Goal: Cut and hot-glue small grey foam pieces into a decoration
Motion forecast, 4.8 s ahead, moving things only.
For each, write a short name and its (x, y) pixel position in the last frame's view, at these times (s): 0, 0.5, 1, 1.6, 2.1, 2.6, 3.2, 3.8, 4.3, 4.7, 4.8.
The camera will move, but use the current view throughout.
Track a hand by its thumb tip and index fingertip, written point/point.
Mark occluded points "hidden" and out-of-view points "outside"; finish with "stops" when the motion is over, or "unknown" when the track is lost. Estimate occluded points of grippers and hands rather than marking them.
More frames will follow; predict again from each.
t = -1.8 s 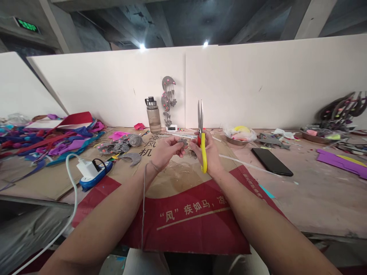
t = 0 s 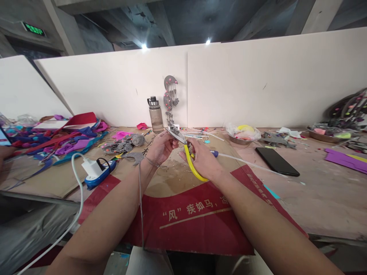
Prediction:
scissors with yellow and red handles: (186, 146) (186, 146) (186, 146) (195, 142) (205, 138) (201, 138) (194, 143) (194, 144) (194, 143) stops
small grey foam star: (173, 133) (173, 133) (173, 132) (175, 133) (187, 144) (186, 142) (178, 137) stops
left hand: (176, 135)/(174, 136) (175, 135)/(173, 136) (176, 135)/(174, 136) (175, 136)/(174, 135) (189, 145)/(185, 145) (188, 141)/(183, 146) (182, 138)/(179, 141) (183, 138)/(179, 142) (183, 137)/(180, 138) stops
right hand: (181, 153)/(184, 144) (182, 153)/(184, 146) (181, 153)/(185, 146) (186, 146)/(191, 140) (191, 143)/(197, 136) (191, 143)/(196, 138) (193, 150)/(194, 141) (193, 151)/(193, 140) (190, 146)/(192, 144) (190, 143)/(192, 139) (188, 146)/(192, 139)

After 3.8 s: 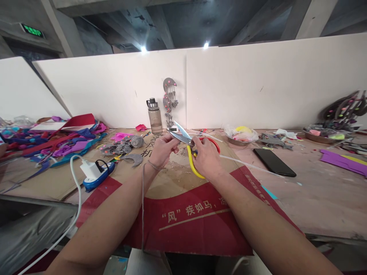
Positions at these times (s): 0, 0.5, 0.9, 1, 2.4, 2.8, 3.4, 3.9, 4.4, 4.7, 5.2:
scissors with yellow and red handles: (193, 145) (193, 145) (195, 142) (194, 142) (207, 140) (203, 139) (190, 149) (190, 149) (189, 149) (188, 150) (187, 151)
small grey foam star: (177, 138) (178, 138) (179, 137) (179, 137) (191, 147) (186, 142) (168, 132) (168, 132) (168, 133) (167, 135) (167, 136)
left hand: (183, 139)/(179, 144) (182, 139)/(180, 140) (184, 138)/(180, 141) (184, 138)/(180, 141) (189, 147)/(191, 146) (185, 141)/(181, 145) (168, 132)/(165, 135) (167, 134)/(165, 136) (167, 135)/(164, 137) stops
right hand: (192, 153)/(192, 142) (189, 147)/(191, 145) (189, 145)/(191, 141) (188, 147)/(191, 141) (196, 142)/(201, 137) (195, 142)/(197, 138) (191, 151)/(192, 147) (193, 152)/(191, 146) (193, 151)/(192, 145) (192, 152)/(191, 146) (195, 153)/(191, 150)

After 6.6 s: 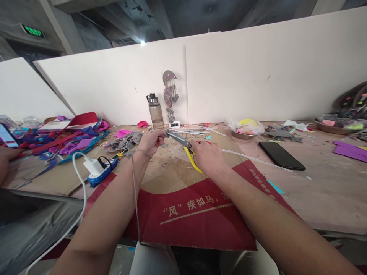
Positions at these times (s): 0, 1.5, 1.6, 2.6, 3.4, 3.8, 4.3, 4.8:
left hand: (165, 133)/(161, 134) (166, 131)/(164, 133) (166, 131)/(165, 133) (170, 132)/(168, 133) (170, 132)/(169, 133) (170, 133)/(170, 133) (171, 134)/(170, 135) (171, 133)/(169, 136)

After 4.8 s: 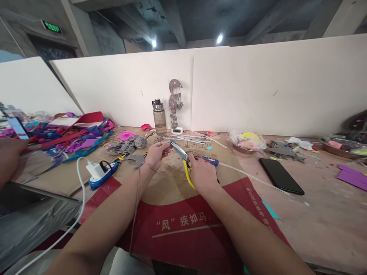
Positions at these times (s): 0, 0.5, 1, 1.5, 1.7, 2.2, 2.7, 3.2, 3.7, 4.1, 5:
scissors with yellow and red handles: (188, 160) (189, 160) (189, 161) (190, 157) (189, 156) (201, 152) stops
small grey foam star: (171, 144) (172, 144) (173, 145) (172, 145) (173, 145) (184, 152) (186, 156) (185, 156) (179, 178) stops
left hand: (172, 144)/(170, 146) (173, 144)/(171, 147) (173, 145)/(171, 148) (171, 145)/(169, 146) (172, 144)/(169, 146) (183, 150)/(180, 153) (186, 155)/(184, 157) (186, 156)/(183, 159) (187, 157)/(187, 157) (189, 159)/(187, 161) (180, 147)/(181, 153)
right hand: (194, 166)/(191, 159) (196, 165)/(192, 156) (197, 166)/(193, 161) (193, 165)/(190, 160) (193, 164)/(189, 155) (187, 156)/(194, 148) (187, 156)/(195, 150) (187, 156)/(196, 149) (188, 156)/(196, 149) (185, 158)/(195, 149) (191, 152)/(194, 146)

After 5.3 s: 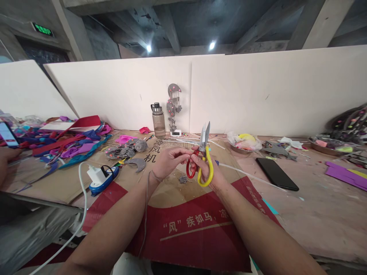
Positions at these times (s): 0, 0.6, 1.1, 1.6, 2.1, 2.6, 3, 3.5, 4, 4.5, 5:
scissors with yellow and red handles: (202, 154) (200, 156) (199, 155) (195, 157) (195, 157) (197, 155) (195, 157) (199, 155) stops
left hand: (190, 156)/(192, 155) (190, 158)/(190, 160) (185, 150)/(186, 155) (185, 156)/(186, 157) (177, 151)/(176, 153) (187, 154)/(188, 155) (182, 156)/(186, 158) (183, 149)/(181, 161) (192, 160)/(189, 160) stops
right hand: (193, 155)/(194, 149) (190, 156)/(190, 153) (190, 159)/(187, 154) (185, 167)/(187, 158) (185, 166)/(187, 157) (187, 162)/(188, 155) (185, 166)/(186, 157) (189, 158)/(191, 153) (190, 156)/(192, 152) (190, 157)/(194, 152) (189, 160)/(192, 152)

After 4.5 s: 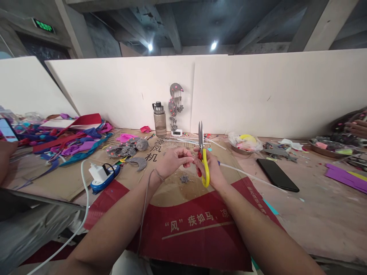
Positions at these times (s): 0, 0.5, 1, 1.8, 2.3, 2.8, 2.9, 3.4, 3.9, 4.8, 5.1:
scissors with yellow and red handles: (202, 154) (201, 154) (204, 154) (205, 152) (206, 153) (207, 153) (207, 153) (204, 153) (211, 151) (210, 151) (207, 152)
left hand: (195, 159)/(191, 159) (195, 161)/(189, 160) (195, 159)/(189, 162) (196, 158)/(192, 159) (195, 160)/(188, 163) (193, 151)/(192, 157) (194, 152)/(193, 158) (198, 158)/(191, 163) (197, 155)/(194, 158) (196, 157)/(197, 157) (192, 157)/(193, 160)

